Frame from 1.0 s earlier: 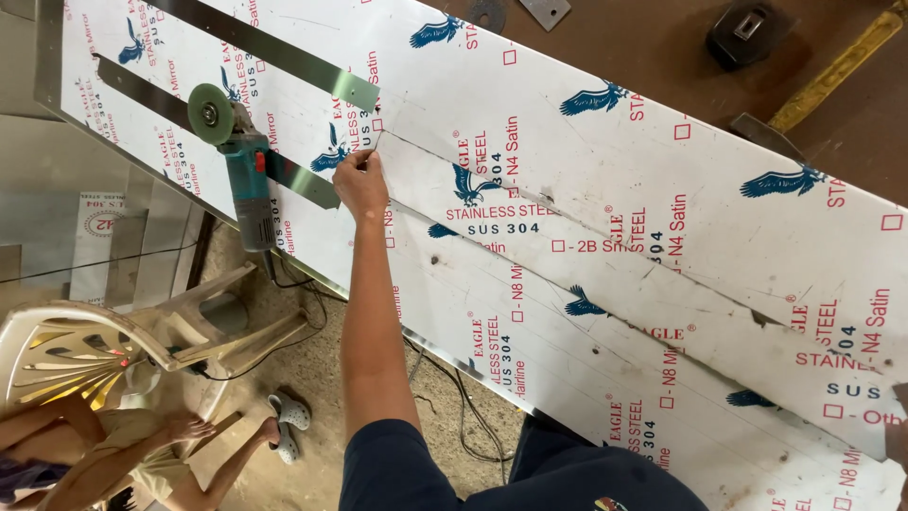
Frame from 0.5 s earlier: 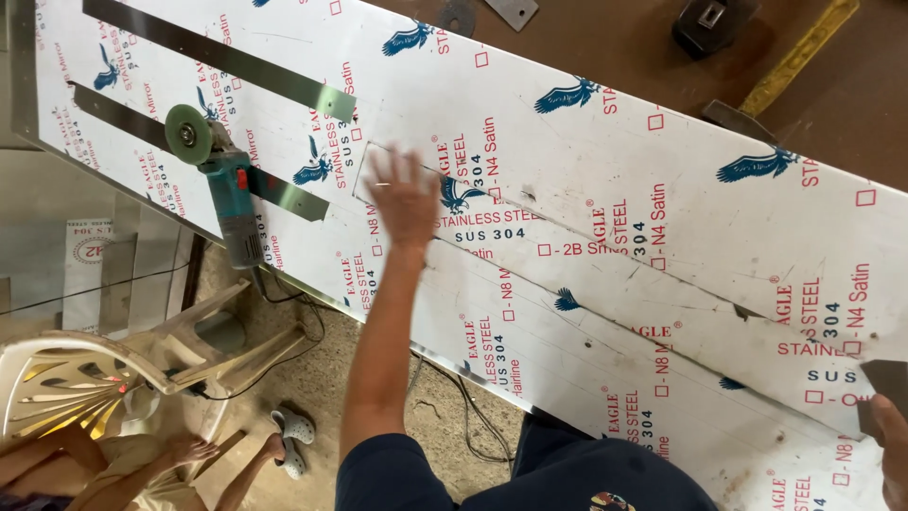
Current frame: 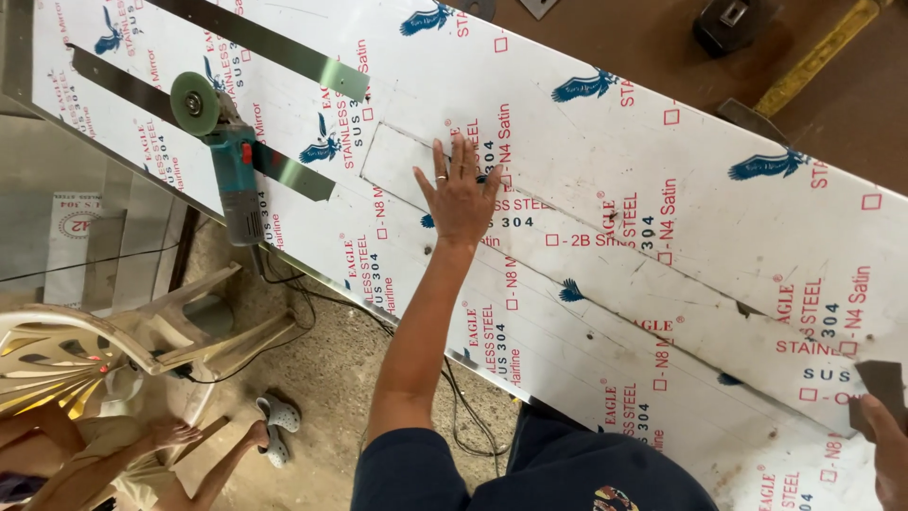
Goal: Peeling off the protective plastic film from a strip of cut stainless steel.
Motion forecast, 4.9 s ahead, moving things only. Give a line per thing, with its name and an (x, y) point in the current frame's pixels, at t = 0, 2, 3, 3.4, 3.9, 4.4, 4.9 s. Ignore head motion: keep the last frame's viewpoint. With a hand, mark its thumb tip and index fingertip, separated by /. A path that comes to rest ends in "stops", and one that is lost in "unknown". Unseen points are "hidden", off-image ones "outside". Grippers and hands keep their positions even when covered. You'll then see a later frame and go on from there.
film-covered stainless steel strip: (596, 261) (576, 255) (555, 255) stops
small metal scribing piece: (880, 389) (873, 372) (848, 371) (839, 367) (831, 361) (838, 374) (819, 412)
left hand: (502, 171)/(471, 143) (346, 149)/(344, 155) (313, 145)/(312, 148) (304, 147)/(304, 151) (302, 149)/(302, 156) (310, 144)/(308, 147) (332, 142)/(331, 146)
right hand: (865, 398)/(861, 405) (863, 388)/(855, 411) (843, 387)/(842, 396) (830, 379)/(823, 387) (823, 374)/(819, 382) (825, 388)/(827, 398) (788, 354)/(785, 358)

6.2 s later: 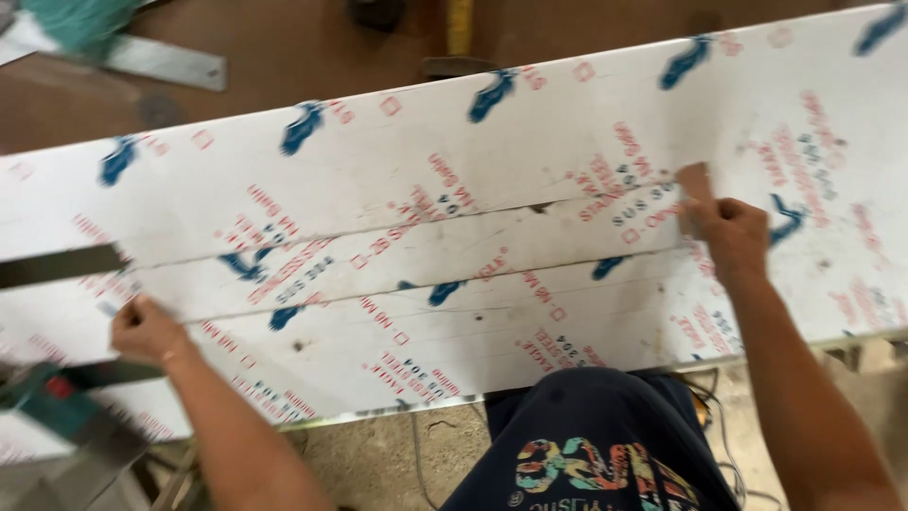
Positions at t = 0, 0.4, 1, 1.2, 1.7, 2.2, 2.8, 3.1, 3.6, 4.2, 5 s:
film-covered stainless steel strip: (406, 257) (419, 236) (410, 229) (404, 226) (385, 237) (365, 238) stops
small metal scribing piece: (694, 187) (703, 176) (719, 157) (721, 152) (262, 192) (392, 97) (684, 163) (677, 161) (676, 138) (131, 231) (443, 209)
left hand: (138, 297)/(140, 302) (159, 272)/(162, 274) (155, 267)/(161, 272) (141, 256)/(132, 267) (339, 238)/(237, 247) (316, 237)/(203, 248) (313, 244)/(214, 252) (313, 244)/(217, 253) (321, 238)/(223, 247) (327, 258)/(220, 253) (319, 257)/(202, 250)

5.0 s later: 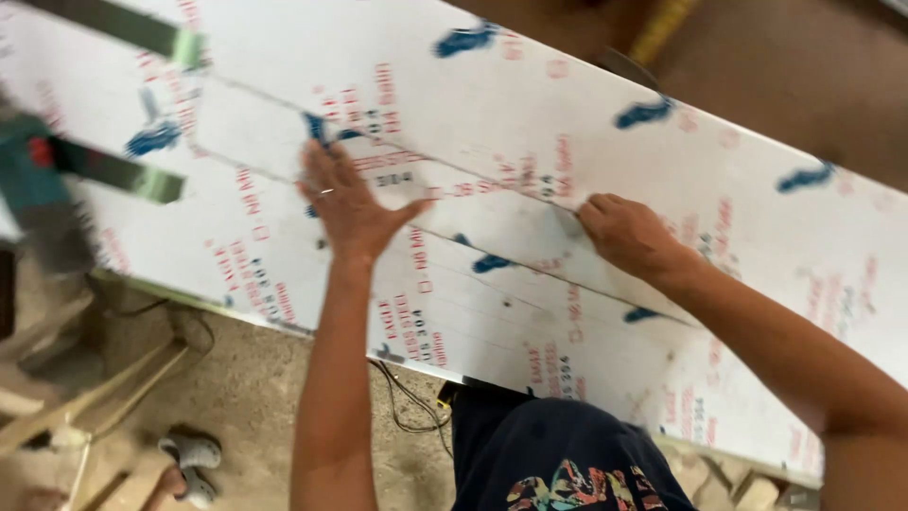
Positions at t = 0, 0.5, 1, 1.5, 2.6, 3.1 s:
film-covered stainless steel strip: (480, 213) (480, 213) (480, 213) (508, 220) (722, 304) (723, 309)
small metal scribing piece: (570, 220) (745, 257) (793, 302) (780, 312) outside outside
left hand: (429, 206)/(332, 144) (419, 198)/(314, 134) (369, 144)/(304, 125) (229, 94)/(178, 94) (446, 180)/(442, 179) (452, 196)/(448, 191)
right hand: (592, 225)/(588, 218) (753, 280)/(755, 273) (770, 308)/(773, 301) (747, 310)/(745, 308) outside outside

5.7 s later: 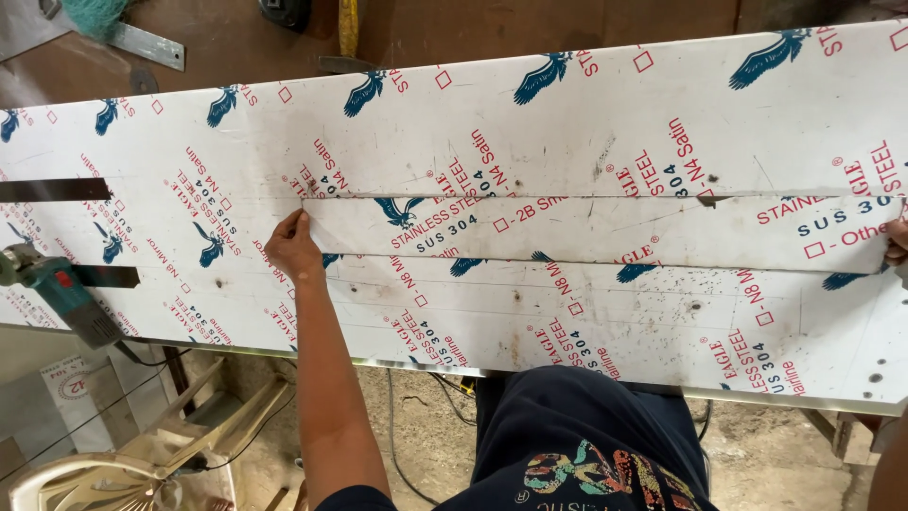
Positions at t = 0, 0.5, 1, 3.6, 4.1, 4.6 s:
film-covered stainless steel strip: (553, 229) (554, 226) (555, 224) (435, 99) (418, 93) (412, 99)
small metal scribing piece: hidden hidden (533, 173) hidden hidden (803, 51)
left hand: (305, 215)/(302, 213) (357, 214)/(337, 208) (649, 291)/(638, 238) (203, 140)/(201, 132) (205, 149)/(204, 145) (209, 156)/(204, 152)

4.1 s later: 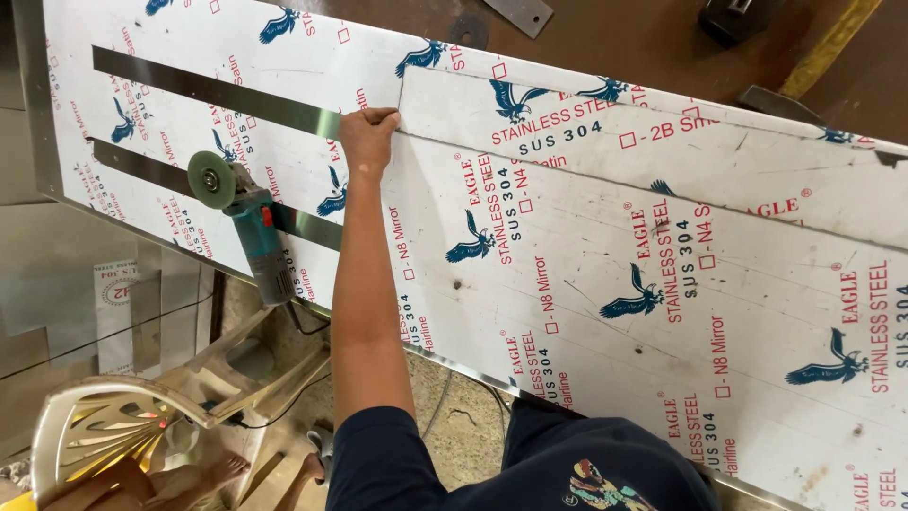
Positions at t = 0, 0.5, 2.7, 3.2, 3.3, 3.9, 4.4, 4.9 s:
film-covered stainless steel strip: (674, 155) (677, 165) (673, 156) (637, 153) stops
small metal scribing piece: hidden outside hidden hidden hidden hidden hidden (864, 303)
left hand: (398, 118)/(396, 113) (391, 124)/(386, 117) (390, 113)/(385, 108) (574, 137)/(511, 43) (570, 140)/(508, 43) (566, 146)/(517, 49) (538, 151)/(489, 50) (534, 139)/(494, 29)

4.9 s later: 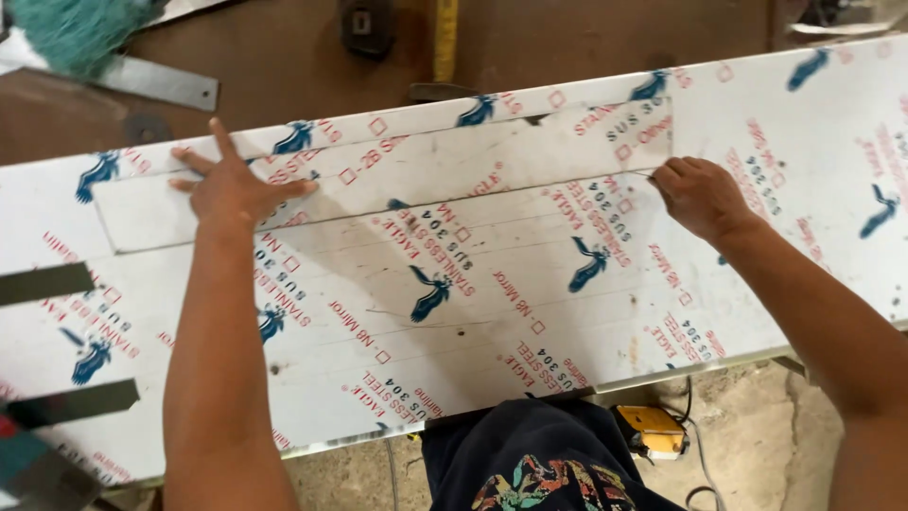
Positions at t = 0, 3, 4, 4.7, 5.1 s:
film-covered stainless steel strip: (394, 172) (521, 114) (507, 117) stops
small metal scribing piece: (645, 177) (807, 60) (648, 99) (634, 139) (733, 132)
left hand: (316, 192)/(212, 118) (259, 193)/(253, 185) (387, 115)/(374, 115) (567, 128)/(522, 81) (566, 126)/(524, 79)
right hand: (653, 180)/(661, 183) (782, 86)/(781, 96) (670, 115)/(666, 115) (658, 152)/(640, 137) (746, 131)/(752, 136)

